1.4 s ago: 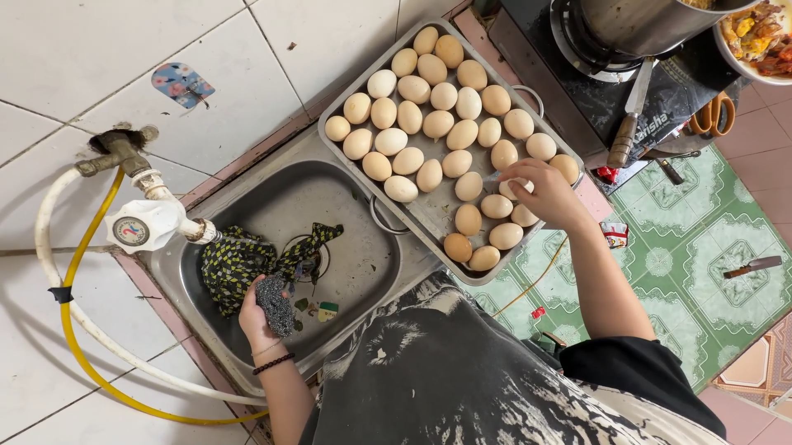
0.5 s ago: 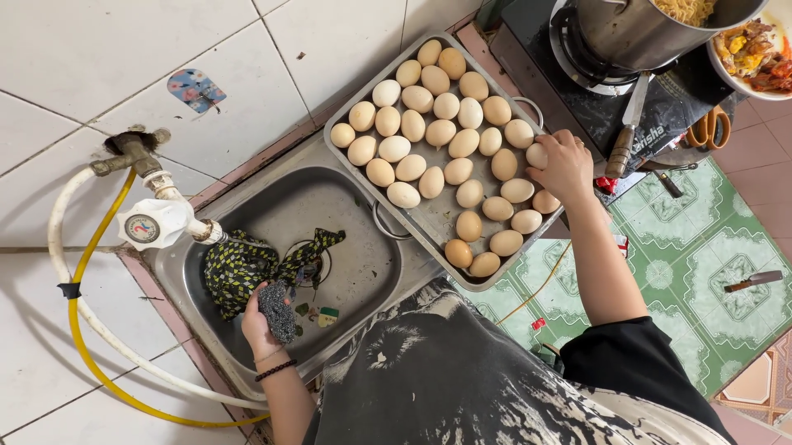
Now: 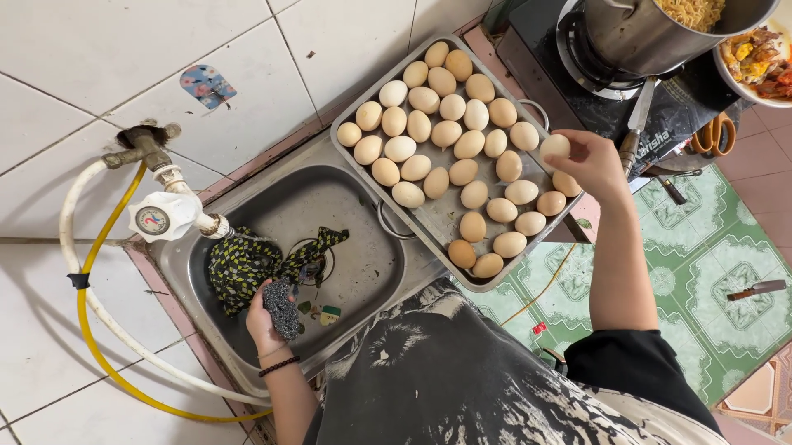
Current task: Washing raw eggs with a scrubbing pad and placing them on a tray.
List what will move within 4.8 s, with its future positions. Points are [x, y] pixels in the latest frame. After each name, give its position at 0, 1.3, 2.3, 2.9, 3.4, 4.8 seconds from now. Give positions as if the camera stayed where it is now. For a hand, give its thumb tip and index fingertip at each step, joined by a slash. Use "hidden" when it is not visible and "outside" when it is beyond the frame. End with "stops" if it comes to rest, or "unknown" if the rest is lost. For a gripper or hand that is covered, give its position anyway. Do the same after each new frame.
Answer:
steel wool scrubbing pad: [281, 308] [294, 278] [294, 267] [274, 248] [249, 275] [240, 272]
pale cream egg: [554, 150] [296, 242] [296, 236] [288, 238] [295, 228] [295, 248]
left hand: [261, 288]/[270, 279] [255, 227]/[248, 222] [260, 233]/[257, 230] [244, 230]/[246, 221] [216, 265]/[218, 248] [215, 255]/[224, 247]
right hand: [548, 161]/[552, 135] [292, 217]/[283, 222] [292, 217]/[285, 226] [283, 216]/[277, 222] [290, 208]/[280, 225] [286, 225]/[283, 242]

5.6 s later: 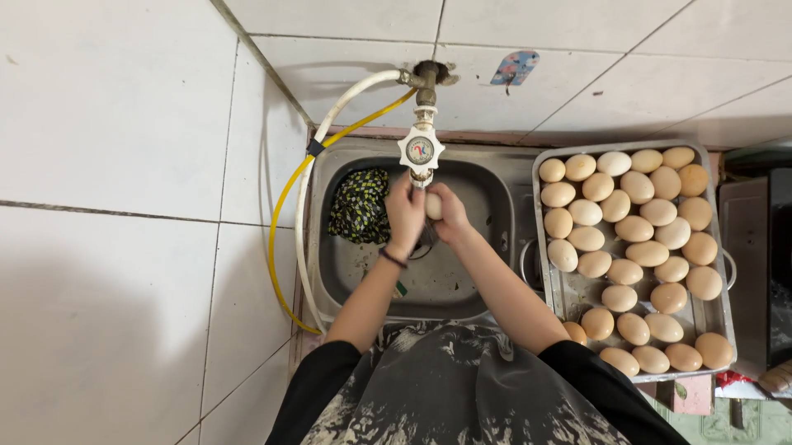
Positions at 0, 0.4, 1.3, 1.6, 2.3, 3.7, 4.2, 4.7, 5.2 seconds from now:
steel wool scrubbing pad: [420, 204] [427, 228] [400, 212] [415, 230] [375, 240] [369, 250] stops
pale cream egg: [432, 205] [436, 201] [432, 198] [429, 212] [721, 311] [679, 318] [682, 323] [685, 328] [688, 334]
left hand: [429, 190]/[429, 179] [428, 180]/[424, 174] [393, 179]/[401, 172] [421, 188]/[422, 183] [379, 210]/[385, 209] [371, 220]/[377, 220] stops
right hand: [436, 185]/[423, 186] [438, 178]/[424, 177] [437, 177]/[422, 187] [428, 194]/[429, 198] [683, 309]/[701, 292] [650, 314]/[666, 299] [619, 321]/[649, 311] [628, 312]/[657, 304] [587, 295]/[620, 285]

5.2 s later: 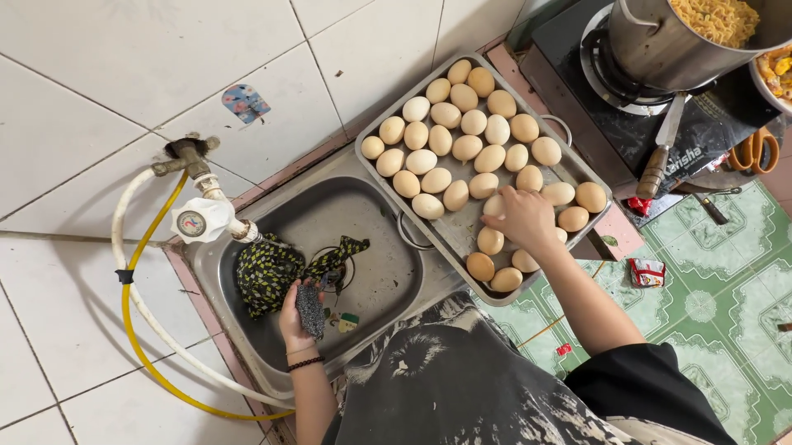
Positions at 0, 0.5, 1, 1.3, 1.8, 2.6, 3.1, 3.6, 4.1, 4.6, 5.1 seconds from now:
steel wool scrubbing pad: [309, 309] [314, 309] [306, 305] hidden hidden [318, 274] [271, 285] [329, 277] [328, 262] [260, 276] [308, 273]
light beige egg: [494, 206] [394, 217] [308, 238] hidden hidden [323, 242] [312, 245] [321, 237] [329, 231] [318, 243] [318, 246]
left hand: [292, 286]/[299, 280] [296, 287]/[304, 284] [279, 291]/[286, 279] [295, 237]/[286, 227] [311, 232]/[306, 231] [291, 237]/[286, 233] [243, 271]/[250, 261] [306, 236]/[297, 230] [305, 228]/[295, 223] [227, 260]/[236, 248] [289, 238]/[283, 230]
right hand: [484, 219]/[503, 194] [413, 206]/[382, 194] [307, 218]/[298, 231] [316, 221]/[305, 228] [319, 212]/[309, 222] [315, 223]/[310, 231] [309, 231]/[304, 237] [319, 221]/[305, 233] [324, 212]/[316, 221] [313, 222]/[309, 231] [319, 222]/[316, 240]

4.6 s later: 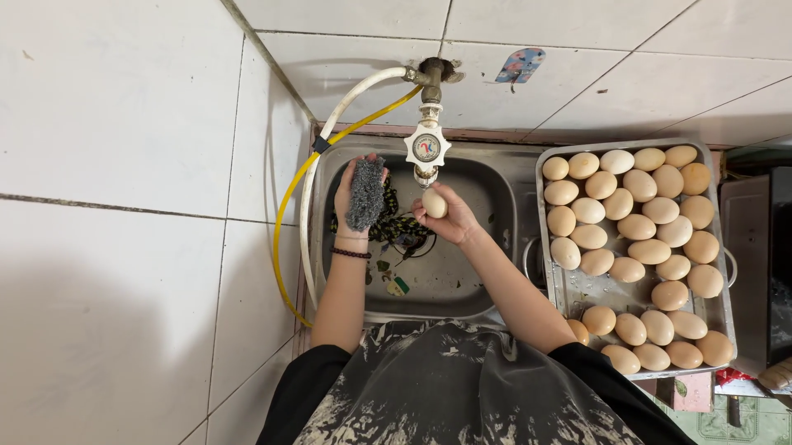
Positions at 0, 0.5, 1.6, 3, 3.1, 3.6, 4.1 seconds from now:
steel wool scrubbing pad: [365, 194] [411, 221] [395, 213] [390, 236] [386, 239] [383, 240] [380, 243]
light beige egg: [433, 203] [429, 205] [430, 202] [661, 327] [677, 327] [611, 293] [566, 292]
left hand: [352, 162]/[364, 157] [419, 182]/[417, 172] [391, 180]/[396, 176] [399, 206]/[406, 210] [397, 208]/[404, 211] [389, 210]/[396, 212] [386, 214]/[394, 215]
right hand: [436, 182]/[424, 187] [438, 186]/[424, 198] [432, 186]/[423, 203] [629, 331]/[653, 313] [640, 329]/[666, 314] [580, 299]/[597, 277] [537, 300]/[552, 279]

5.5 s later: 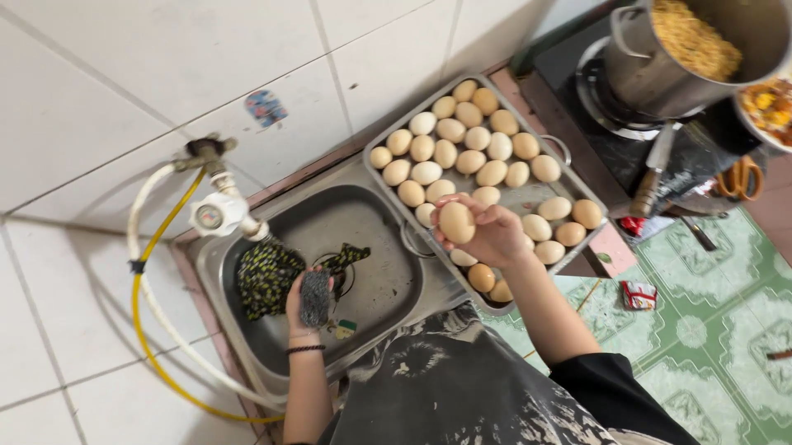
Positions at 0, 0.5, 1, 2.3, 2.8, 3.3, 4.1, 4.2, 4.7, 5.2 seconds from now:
steel wool scrubbing pad: [314, 298] [303, 299] [315, 275] hidden [268, 271] [313, 247] [299, 251] [292, 257] [260, 282] [273, 278]
tan brown egg: [457, 222] [342, 235] [333, 239] hidden [323, 232] [326, 233] [330, 234] [327, 236] [313, 246] [312, 246]
left hand: [301, 273]/[309, 271] [282, 284]/[289, 278] [285, 229]/[278, 221] [303, 230]/[299, 229] [247, 257]/[254, 252] [311, 236]/[297, 229] [303, 232]/[294, 227] [307, 233]/[299, 229] [233, 264]/[240, 256] [240, 262]/[249, 249]
right hand: [481, 215]/[440, 202] [335, 214]/[324, 226] [327, 223]/[319, 225] [312, 216]/[300, 227] [313, 214]/[307, 225] [316, 215]/[300, 221] [315, 217]/[305, 226] [311, 220]/[297, 234] [302, 221]/[293, 242] [298, 230]/[296, 248]

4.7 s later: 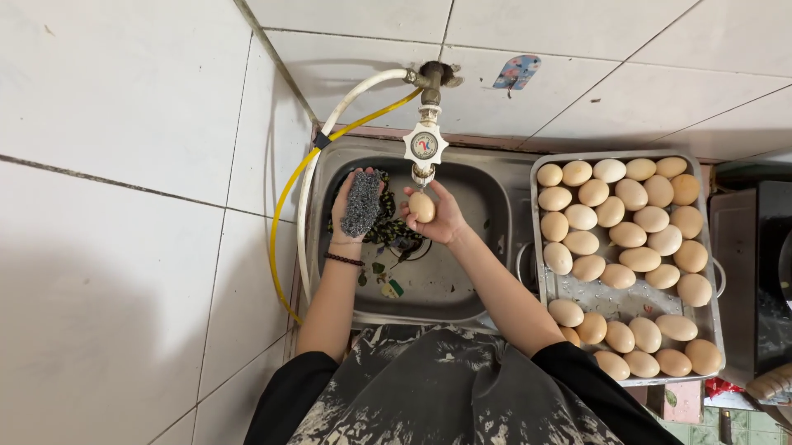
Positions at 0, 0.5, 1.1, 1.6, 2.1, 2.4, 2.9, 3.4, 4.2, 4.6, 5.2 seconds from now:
steel wool scrubbing pad: [360, 204] [375, 209] [411, 226] [406, 216] [420, 215] [421, 229] [387, 229] [378, 244] stops
tan brown egg: [421, 206] [419, 206] [421, 203] [423, 205] [427, 205] [429, 205] [427, 245] [642, 281] [666, 295] [656, 293] hidden
left hand: [351, 174]/[360, 171] [361, 177]/[374, 172] [413, 181]/[413, 176] [411, 169]/[409, 167] [428, 185]/[421, 178] [424, 183]/[420, 178] [391, 203]/[394, 205] [384, 210]/[392, 212] [378, 212]/[388, 213] stops
right hand: [428, 179]/[409, 191] [419, 184]/[406, 197] [426, 185]/[418, 189] [426, 183]/[416, 193] [428, 187]/[422, 198] [431, 187]/[422, 203] [416, 247]/[438, 248] [623, 292]/[634, 264] [652, 301]/[681, 291] [648, 299]/[674, 291] [651, 284]/[685, 275]

